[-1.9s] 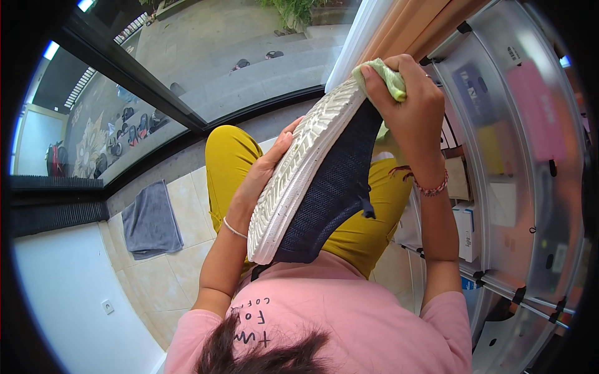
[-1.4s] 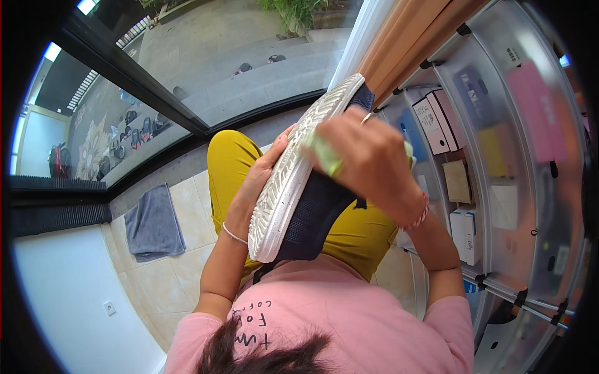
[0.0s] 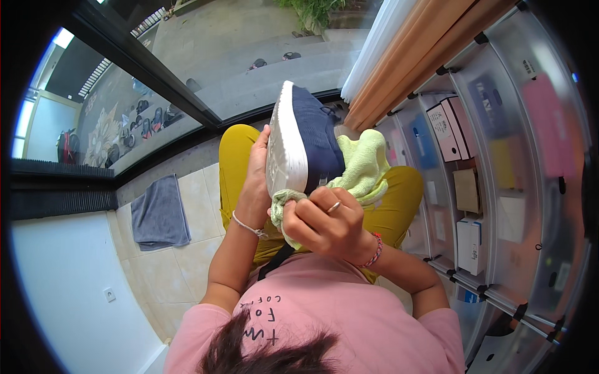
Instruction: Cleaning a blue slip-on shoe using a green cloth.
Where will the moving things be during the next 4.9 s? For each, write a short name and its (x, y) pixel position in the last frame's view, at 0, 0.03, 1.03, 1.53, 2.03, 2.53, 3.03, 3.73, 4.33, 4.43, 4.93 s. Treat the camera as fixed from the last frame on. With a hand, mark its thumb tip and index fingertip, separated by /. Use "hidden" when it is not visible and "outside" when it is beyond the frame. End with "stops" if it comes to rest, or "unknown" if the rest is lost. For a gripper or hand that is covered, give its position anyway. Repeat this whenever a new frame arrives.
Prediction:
navy slip-on shoe with white sole: (304, 145) (303, 145) (318, 172) (310, 166) (310, 153) (309, 145) (286, 136) (247, 132) (255, 137) (265, 139) (322, 161)
light green cloth: (351, 173) (351, 174) (370, 156) (353, 149) (343, 184) (360, 173) (329, 231) (333, 190) (349, 152) (346, 133) (370, 85)
left hand: (270, 122)/(293, 123) (270, 122)/(293, 123) (299, 128)/(301, 108) (285, 131)/(295, 113) (277, 126)/(288, 110) (270, 121)/(275, 101) (228, 117)/(249, 97) (212, 134)/(248, 107) (245, 132)/(288, 118) (247, 137)/(288, 126) (303, 186)/(318, 159)
right hand: (291, 210)/(298, 216) (291, 211)/(293, 213) (344, 90)/(367, 85) (332, 137)/(357, 129) (309, 178)/(336, 180) (331, 167)/(360, 172) (314, 222)/(331, 213) (310, 193)/(337, 182) (339, 134)/(343, 134) (330, 119)/(338, 117) (341, 88)/(359, 83)

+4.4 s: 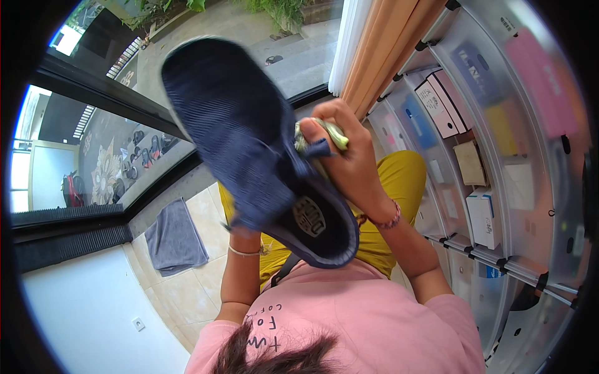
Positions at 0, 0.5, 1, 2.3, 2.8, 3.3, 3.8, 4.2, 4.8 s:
navy slip-on shoe with white sole: (253, 154) (314, 165) (318, 165) (329, 152) (254, 149) (254, 143) (233, 142) (231, 146) (255, 118)
light green cloth: (326, 136) (337, 83) (373, 73) (387, 126) (342, 177) (321, 169) (333, 205) (324, 201) (368, 167)
left hand: (234, 156)/(274, 136) (297, 194)/(311, 162) (301, 180)/(322, 169) (316, 211)/(291, 133) (261, 170)/(289, 148) (271, 144)/(288, 128) (232, 143)/(267, 113) (206, 173)/(230, 129) (294, 165)/(254, 139)
right hand: (306, 126)/(315, 121) (309, 92)/(325, 83) (338, 65)/(362, 61) (367, 62)/(359, 71) (316, 124)/(318, 130) (296, 159)/(302, 150) (317, 187)/(320, 185) (303, 193)/(320, 192) (303, 155)/(314, 147)

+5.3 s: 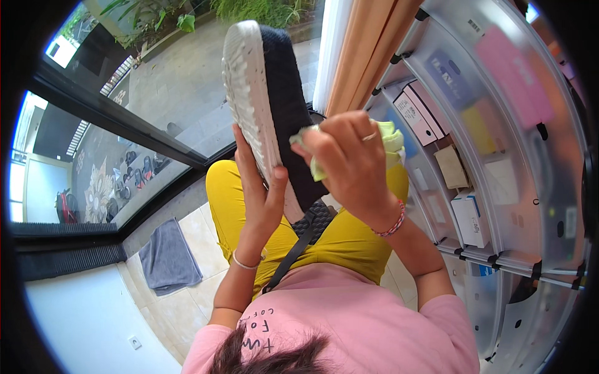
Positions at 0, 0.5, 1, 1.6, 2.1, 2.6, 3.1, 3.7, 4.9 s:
navy slip-on shoe with white sole: (273, 122) (305, 139) (351, 161) (527, 86) hidden hidden hidden hidden hidden
navy slip-on shoe with white sole: hidden hidden hidden hidden hidden hidden hidden (344, 49) (283, 120)
light green cloth: (346, 148) (369, 154) (438, 104) (522, 234) (572, 220) (569, 152) (548, 98) (429, 140) (394, 117)
left hand: (286, 165)/(234, 128) (305, 194)/(265, 145) (310, 202)/(301, 146) (466, 2)/(474, 18) unknown
right hand: (300, 151)/(306, 145) (339, 129)/(354, 128) (420, 82)/(432, 77) (498, 200)/(532, 158) unknown

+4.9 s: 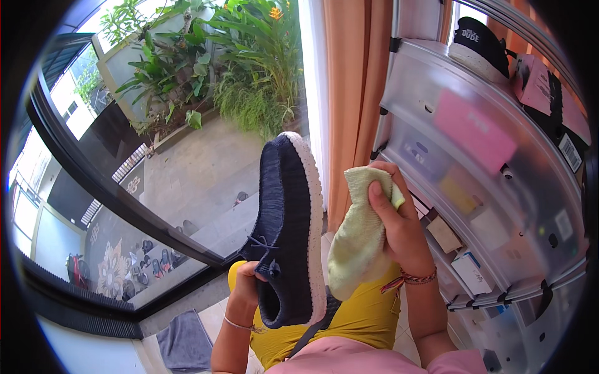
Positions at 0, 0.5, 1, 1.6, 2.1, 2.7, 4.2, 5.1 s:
navy slip-on shoe with white sole: (285, 234) (300, 248) (282, 244) (285, 259) (286, 261) (284, 262) (277, 261) (296, 256)
light green cloth: (360, 229) (363, 207) (342, 234) (312, 284) (324, 281) (337, 257) (330, 256) (325, 253)
left hand: (264, 255)/(279, 250) (272, 262)/(282, 253) (276, 273)/(280, 256) (269, 276)/(281, 266) (269, 282)/(276, 273) (268, 281)/(280, 273) (268, 280)/(275, 266) (282, 283)/(280, 263)
right hand: (372, 182)/(364, 174) (331, 205)/(344, 198) (302, 244)/(313, 238) (291, 293)/(303, 272) (312, 268)/(320, 264) (303, 264)/(313, 261) (296, 289)/(313, 289) (303, 243)/(319, 238)

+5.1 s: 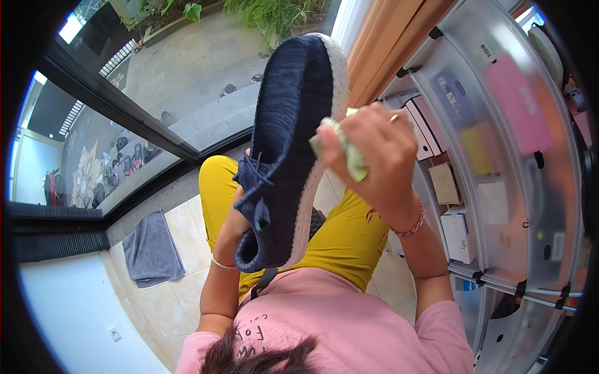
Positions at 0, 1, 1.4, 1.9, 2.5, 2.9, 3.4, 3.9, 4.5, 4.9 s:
navy slip-on shoe with white sole: (288, 154) (300, 201) (295, 193) (298, 179) (319, 174) (285, 140) (312, 155) (310, 169) stops
light green cloth: (346, 151) (342, 166) (374, 159) (391, 149) (420, 157) (338, 194) (334, 170) (348, 130) (393, 141) (404, 130)
left hand: (267, 184)/(267, 160) (274, 208)/(283, 169) (263, 197)/(271, 160) (253, 195)/(253, 156) (279, 192)/(263, 150) (269, 167)/(247, 134) (303, 186)/(247, 128) (293, 194)/(242, 137) (287, 195)/(234, 143) (290, 192)/(238, 141)
right hand: (320, 131)/(341, 130) (318, 160)/(337, 147) (342, 153)/(364, 151) (369, 133)/(384, 140) (422, 136)/(414, 142) (316, 183)/(331, 180) (314, 157)/(339, 154) (327, 126)/(351, 123) (338, 141)/(358, 137) (333, 144)/(353, 142)

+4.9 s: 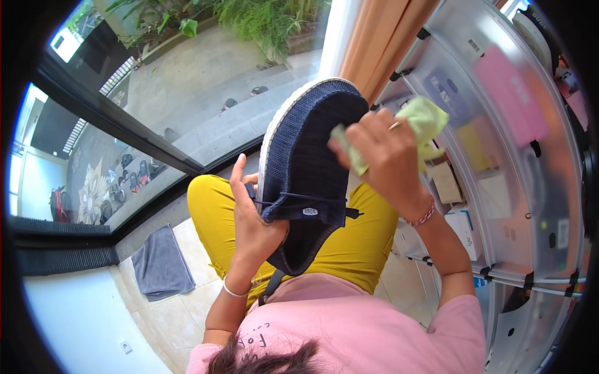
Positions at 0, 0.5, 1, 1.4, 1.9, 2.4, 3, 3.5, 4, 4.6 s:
navy slip-on shoe with white sole: (307, 178) (305, 183) (313, 194) (304, 198) (281, 171) (284, 180) (268, 172) (257, 180) (252, 192) (251, 198)
light green cloth: (398, 133) (336, 102) (335, 129) (310, 147) (330, 171) (328, 146) (320, 169) (326, 169) (304, 155) (297, 168)
left hand: (292, 200)/(240, 154) (290, 205)/(242, 162) (292, 200)/(296, 178) (258, 188)/(304, 184) (246, 196)/(252, 166) (233, 192)/(266, 171) (207, 189)/(249, 163) (222, 193)/(254, 173) (246, 200)/(274, 191) (278, 207)/(286, 202)
right hand: (330, 152)/(350, 149) (315, 106)/(326, 89) (319, 123)/(334, 121) (298, 143)/(310, 139) (307, 193)/(305, 175) (302, 169)/(305, 151) (319, 167)/(317, 153) (310, 174)/(317, 156) (284, 158)/(299, 143) (279, 159)/(301, 149)

